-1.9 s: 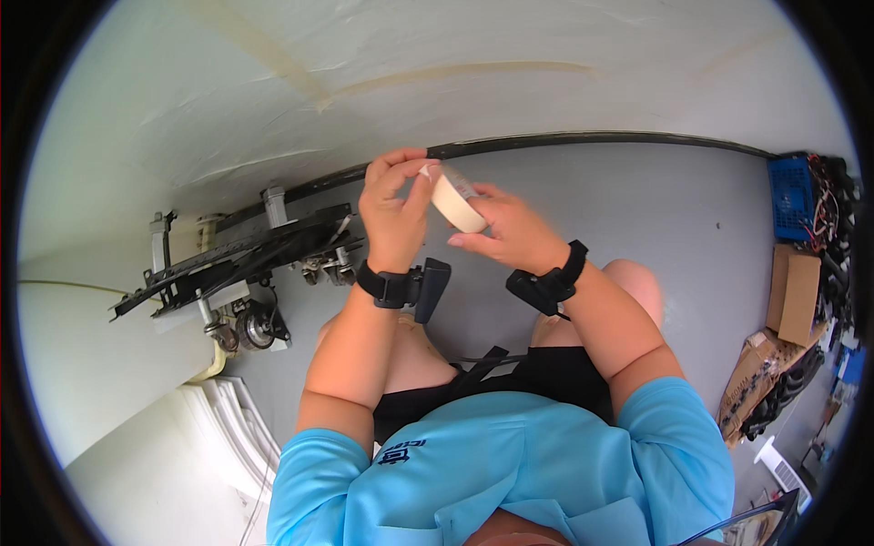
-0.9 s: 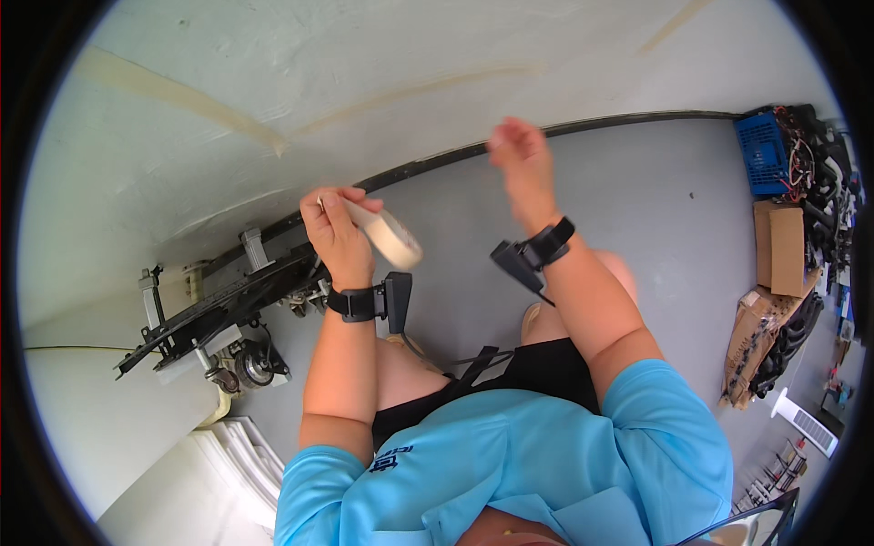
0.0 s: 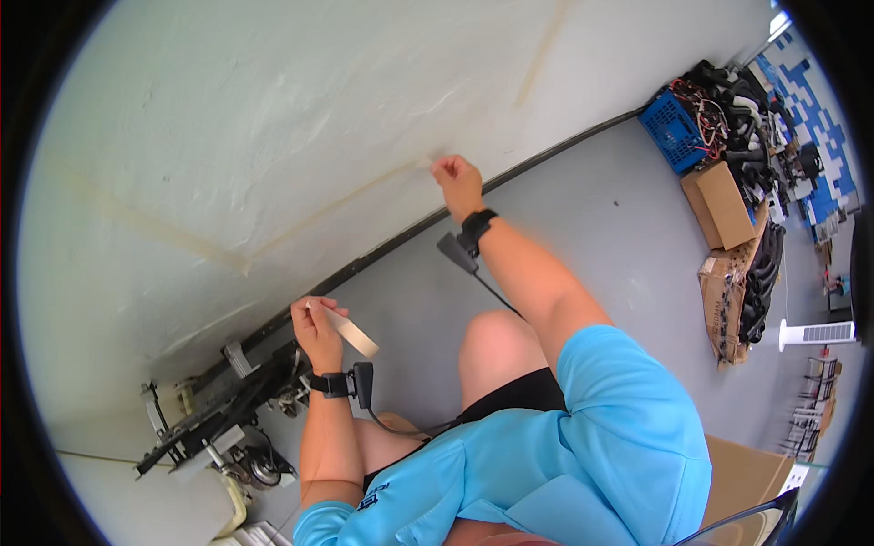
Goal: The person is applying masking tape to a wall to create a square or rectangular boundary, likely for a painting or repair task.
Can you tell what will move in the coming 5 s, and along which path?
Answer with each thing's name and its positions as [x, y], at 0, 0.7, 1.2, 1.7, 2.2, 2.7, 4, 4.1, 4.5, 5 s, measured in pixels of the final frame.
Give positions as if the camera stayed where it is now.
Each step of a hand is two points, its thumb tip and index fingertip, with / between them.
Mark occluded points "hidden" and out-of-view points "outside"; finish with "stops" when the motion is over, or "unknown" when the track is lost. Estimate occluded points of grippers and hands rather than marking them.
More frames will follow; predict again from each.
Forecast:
roll of beige masking tape: [358, 339] [382, 337] [359, 368] [367, 404] [365, 375] [389, 293] [388, 276] [412, 255] [410, 268] [431, 244]
shorter strip of masking tape: [339, 203] [628, 214] [620, 117] [602, 81] stops
longer strip of masking tape: hidden hidden hidden hidden hidden hidden [309, 289] [360, 268] [316, 288] [322, 278]
left hand: [315, 301]/[321, 303] [357, 298]/[360, 302] [322, 334]/[324, 338] [325, 381]/[327, 383] [313, 360]/[317, 360] [341, 278]/[344, 276] [260, 288]/[264, 292] [325, 273]/[328, 277] [242, 296]/[243, 300] [234, 302]/[238, 306]
right hand: [434, 168]/[436, 170] [686, 214]/[686, 209] [626, 84]/[625, 80] [607, 47]/[623, 40] [607, 55]/[620, 40] [401, 328]/[387, 289] [407, 300]/[408, 287] [418, 277]/[426, 269] [419, 286]/[432, 277] [444, 262]/[451, 258]

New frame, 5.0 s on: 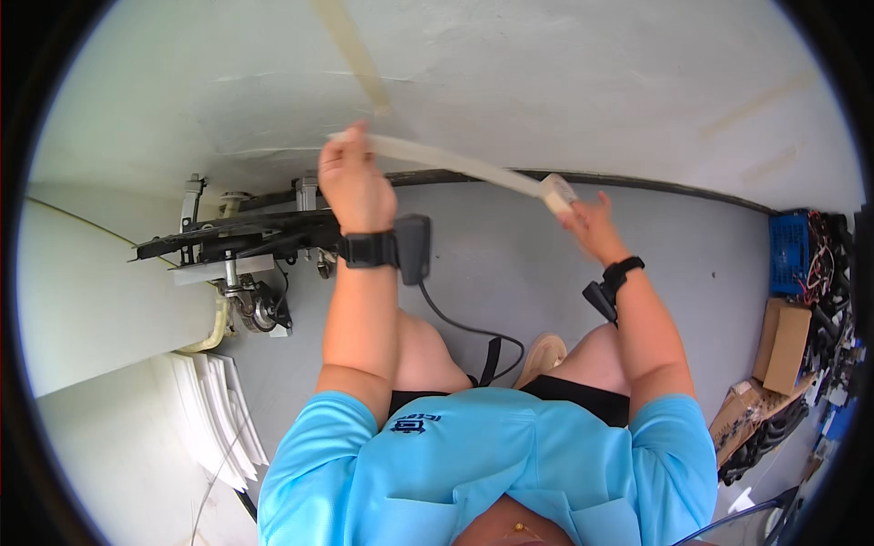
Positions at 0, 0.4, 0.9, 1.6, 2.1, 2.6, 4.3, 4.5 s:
roll of beige masking tape: [559, 195] [628, 162] [583, 177] [663, 211] [675, 182] [699, 192] [713, 155] [705, 152]
longer strip of masking tape: [451, 161] [569, 269] [428, 156] [512, 157] [521, 145] [544, 144] [547, 110] [549, 112]
left hand: [355, 131]/[356, 138] [531, 347]/[524, 357] [299, 140]/[304, 137] [367, 128]/[369, 128] [344, 127]/[346, 123] [357, 123]/[358, 121] [381, 108]/[371, 109] [376, 110]/[364, 113]
right hand: [561, 218]/[568, 219] [612, 179]/[610, 169] [572, 209]/[583, 197] [666, 232]/[674, 234] [670, 203]/[681, 203] [691, 194]/[703, 202] [705, 152]/[718, 166] [698, 149]/[710, 161]

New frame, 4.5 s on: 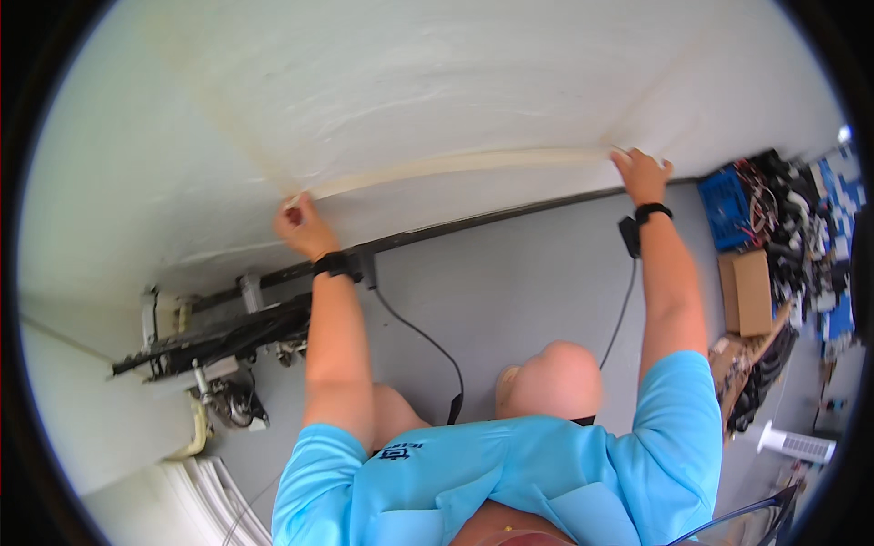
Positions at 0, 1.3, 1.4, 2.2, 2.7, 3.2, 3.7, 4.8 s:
roll of beige masking tape: [621, 154] [613, 159] [607, 156] [589, 143] [587, 144] [603, 157] [609, 154] [610, 159]
longer strip of masking tape: [462, 162] [469, 162] [468, 157] [474, 149] stops
left hand: [302, 195]/[291, 199] [356, 198]/[360, 203] [471, 188]/[467, 184] [573, 154]/[573, 151] [567, 141]/[566, 138] [567, 141]/[565, 138] [576, 148]/[578, 143] [581, 144]/[584, 142]
right hand: [614, 154]/[628, 161] [606, 155]/[617, 162] [601, 154]/[613, 161] [587, 144]/[594, 154] [587, 148]/[593, 158] [599, 165]/[603, 170] [590, 149]/[595, 155] [591, 146]/[595, 146]

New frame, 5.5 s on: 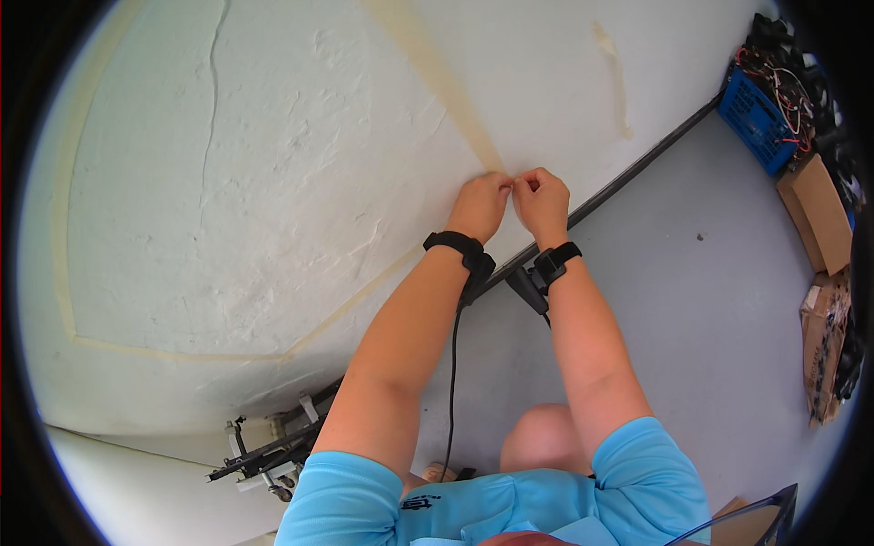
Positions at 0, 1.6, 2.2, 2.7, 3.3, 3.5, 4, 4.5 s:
longer strip of masking tape: [386, 273] [389, 266] [388, 268] [386, 270] [387, 269] [389, 268] [396, 265] [356, 295]
left hand: [505, 189]/[507, 182] [348, 426]/[354, 422] [350, 430]/[355, 426] [353, 430]/[359, 425] [352, 427]/[360, 423] [355, 427]/[362, 421] [357, 427]/[365, 420] [361, 420]/[368, 412]
right hand: [519, 179]/[520, 183] [534, 170]/[544, 159] [538, 168]/[540, 161] [538, 184]/[539, 177] [527, 173]/[532, 164] [529, 166]/[535, 163] [536, 157]/[543, 155] [426, 271]/[427, 265]

